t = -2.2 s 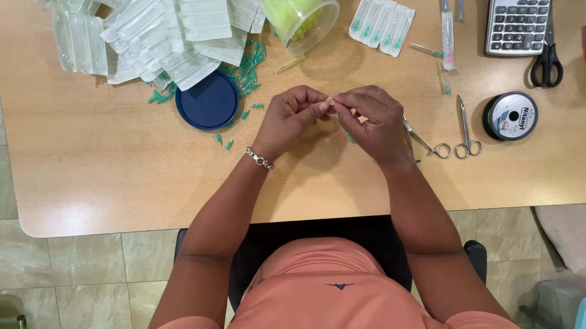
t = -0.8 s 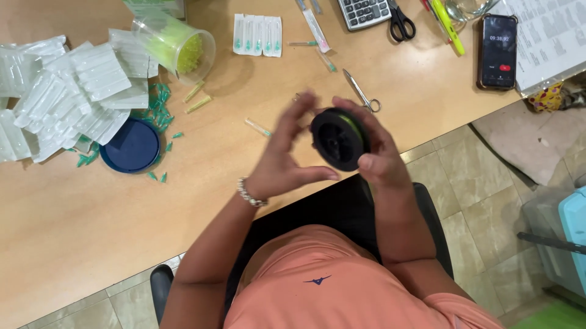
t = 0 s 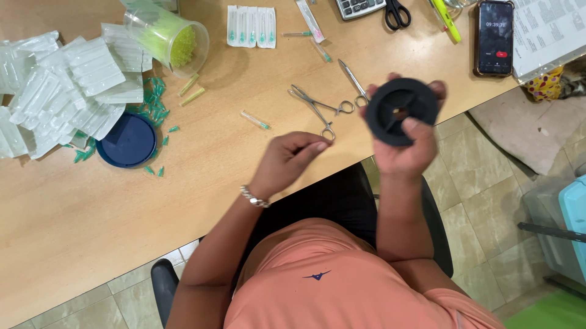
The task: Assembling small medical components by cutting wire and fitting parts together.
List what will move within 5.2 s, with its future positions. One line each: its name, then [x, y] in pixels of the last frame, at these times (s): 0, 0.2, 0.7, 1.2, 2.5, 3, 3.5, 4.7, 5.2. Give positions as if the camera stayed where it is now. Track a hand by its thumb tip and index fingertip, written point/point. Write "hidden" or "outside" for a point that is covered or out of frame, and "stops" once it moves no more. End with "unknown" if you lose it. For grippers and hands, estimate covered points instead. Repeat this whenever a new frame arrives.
black spool of nylon line: [402, 111] [441, 104] [455, 101] [347, 100] [393, 72] [406, 68] [393, 76] [387, 60] [382, 61]
small steel scissors: [354, 84] [354, 84] [354, 84] [354, 84] [354, 84] [354, 84] [354, 84] [354, 84] [361, 95]
length of thin nylon line: hidden hidden hidden hidden [220, 97] [193, 123] hidden [262, 73] [253, 71]
left hand: [327, 144]/[332, 139] [290, 127]/[294, 126] [165, 91]/[166, 92] [347, 162]/[338, 108] [68, 114]/[64, 114] unknown
right hand: [407, 120]/[433, 88] [449, 109]/[469, 79] [464, 104]/[484, 75] [351, 103]/[372, 73] [394, 82]/[392, 74] [399, 80]/[405, 79] [380, 87]/[393, 85] [382, 70]/[405, 73] [372, 110]/[378, 97]

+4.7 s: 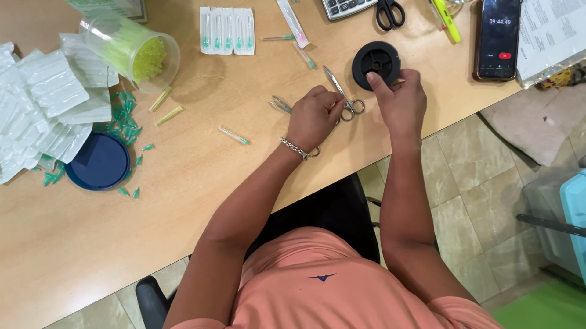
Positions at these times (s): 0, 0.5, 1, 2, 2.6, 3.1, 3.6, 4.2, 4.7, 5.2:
small steel scissors: [342, 93] [348, 105] [379, 128] [361, 109] [355, 113] stops
needle with green hub: [241, 139] [241, 139] [241, 139] [241, 139] [241, 139] [225, 125] [207, 110] [239, 71] [211, 104] [178, 106]
clear needle cap: [232, 133] [232, 133] [232, 133] [232, 133] hidden hidden hidden hidden [183, 121] [184, 150]
length of thin nylon line: [240, 84] [230, 83] [227, 81] hidden hidden hidden hidden hidden hidden hidden
left hand: [344, 102]/[343, 102] [343, 101]/[341, 100] [342, 100]/[340, 100] [317, 94]/[318, 90] [210, 120]/[210, 118] [234, 139]/[240, 137] [201, 114]/[199, 112] [214, 128]/[214, 126] [206, 121]/[184, 104] [174, 112]/[167, 101]
right hand: [371, 77]/[397, 79] [360, 122]/[366, 108] [369, 149]/[375, 145] [369, 128]/[370, 122] [217, 122]/[225, 112] [268, 23]/[268, 18] [201, 108]/[195, 98] [236, 63]/[236, 63] [204, 101]/[204, 98] [201, 90]/[203, 87]

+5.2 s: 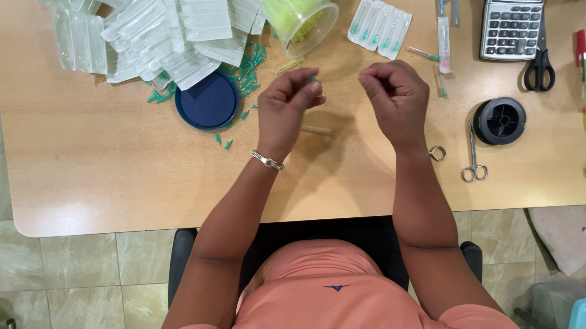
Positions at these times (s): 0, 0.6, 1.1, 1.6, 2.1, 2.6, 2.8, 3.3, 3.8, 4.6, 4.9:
needle with green hub: [315, 80] [297, 71] [300, 73] [301, 73] [301, 73] [301, 73] [301, 73] [302, 73] [304, 75] [299, 72] [287, 66]
left hand: [316, 85]/[315, 72] [299, 76]/[300, 64] [304, 78]/[303, 66] [305, 78]/[304, 67] [306, 78]/[305, 67] [306, 78]/[305, 68] [305, 79]/[304, 68] [306, 79]/[305, 68] [307, 80]/[307, 69] [303, 77]/[301, 66] [295, 71]/[282, 50]
right hand: [359, 76]/[362, 74] [345, 91]/[349, 93] [342, 96]/[343, 97] [343, 96]/[344, 98] [343, 95]/[344, 98] [343, 95]/[344, 97] [344, 95]/[345, 98] [343, 95]/[343, 98] [329, 101]/[336, 84] [333, 95]/[338, 97] [337, 96]/[342, 100]

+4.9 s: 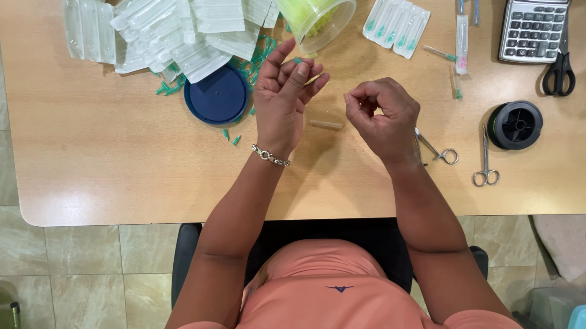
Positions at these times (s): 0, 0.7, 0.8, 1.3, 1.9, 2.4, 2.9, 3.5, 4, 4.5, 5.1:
needle with green hub: [299, 61] [315, 67] [344, 87] [352, 94] [353, 95] [358, 100] [356, 98] [356, 100] [357, 101] [311, 68] [348, 91]
length of thin nylon line: [342, 94] [341, 97] [345, 103] [367, 135] [376, 153] [375, 161] [356, 135] [359, 92] [360, 93] hidden hidden
left hand: [307, 67]/[294, 45] [322, 77]/[298, 46] [342, 94]/[320, 54] [352, 101]/[352, 89] [352, 102]/[351, 91] [357, 108]/[357, 96] [355, 107]/[355, 95] [357, 108]/[356, 97] [357, 109]/[356, 98] [309, 72]/[307, 67] [340, 94]/[334, 87]
right hand: [349, 95]/[354, 98] [348, 100]/[358, 84] [352, 97]/[359, 78] [542, 56]/[519, 55] [376, 75]/[375, 68] [422, 54]/[418, 53] [385, 69]/[385, 64] [362, 82]/[362, 85] [363, 81]/[363, 86] [349, 144]/[343, 135] [428, 177]/[440, 154]

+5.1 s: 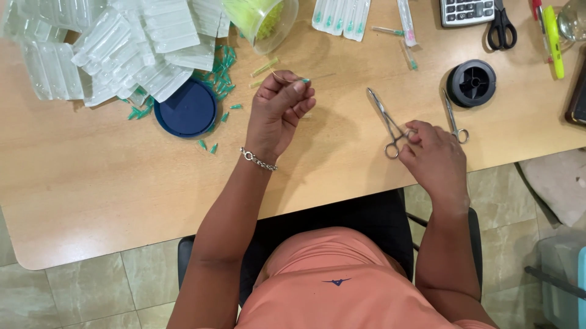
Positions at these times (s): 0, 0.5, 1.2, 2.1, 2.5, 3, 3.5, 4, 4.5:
steel forceps: [390, 125] [379, 127] [311, 106] [310, 98] [314, 103] [309, 104] [328, 123] [368, 113] [365, 116]
needle with green hub: [308, 80] [311, 80] [299, 69] [297, 68] [298, 72] [296, 75] [294, 70] [318, 86] [358, 118]
length of thin nylon line: hidden [343, 67] [307, 29] [304, 24] [309, 27] hidden hidden hidden hidden
left hand: [300, 84]/[294, 79] [304, 85]/[298, 80] [291, 75]/[284, 74] [292, 72]/[293, 72] [291, 76]/[294, 78] [292, 76]/[291, 77] [289, 74]/[290, 73] [310, 90]/[310, 90] [352, 116]/[353, 116]
right hand: [404, 148]/[410, 124] [393, 154]/[402, 128] [315, 147]/[313, 131] [310, 137]/[316, 134] [338, 136]/[322, 145] [304, 139]/[315, 132] [332, 168]/[330, 139] [379, 136]/[384, 113] [372, 126]/[373, 114]

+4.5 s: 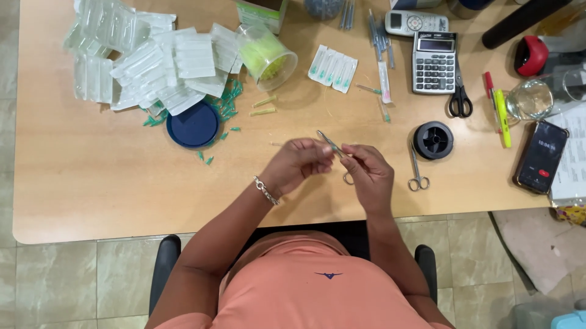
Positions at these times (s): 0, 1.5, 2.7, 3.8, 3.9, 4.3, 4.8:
needle with green hub: [332, 151] [63, 103] hidden hidden hidden hidden hidden
length of thin nylon line: hidden [279, 116] [307, 136] [316, 147] stops
left hand: [328, 149]/[330, 149] [65, 106]/[66, 103] [302, 142]/[305, 136] [312, 151]/[315, 148] stops
right hand: [342, 159]/[345, 149] [485, 122]/[487, 124] [315, 130]/[314, 131] [316, 133]/[317, 139] [317, 135]/[318, 141] [320, 132]/[320, 136] [318, 133]/[318, 141]

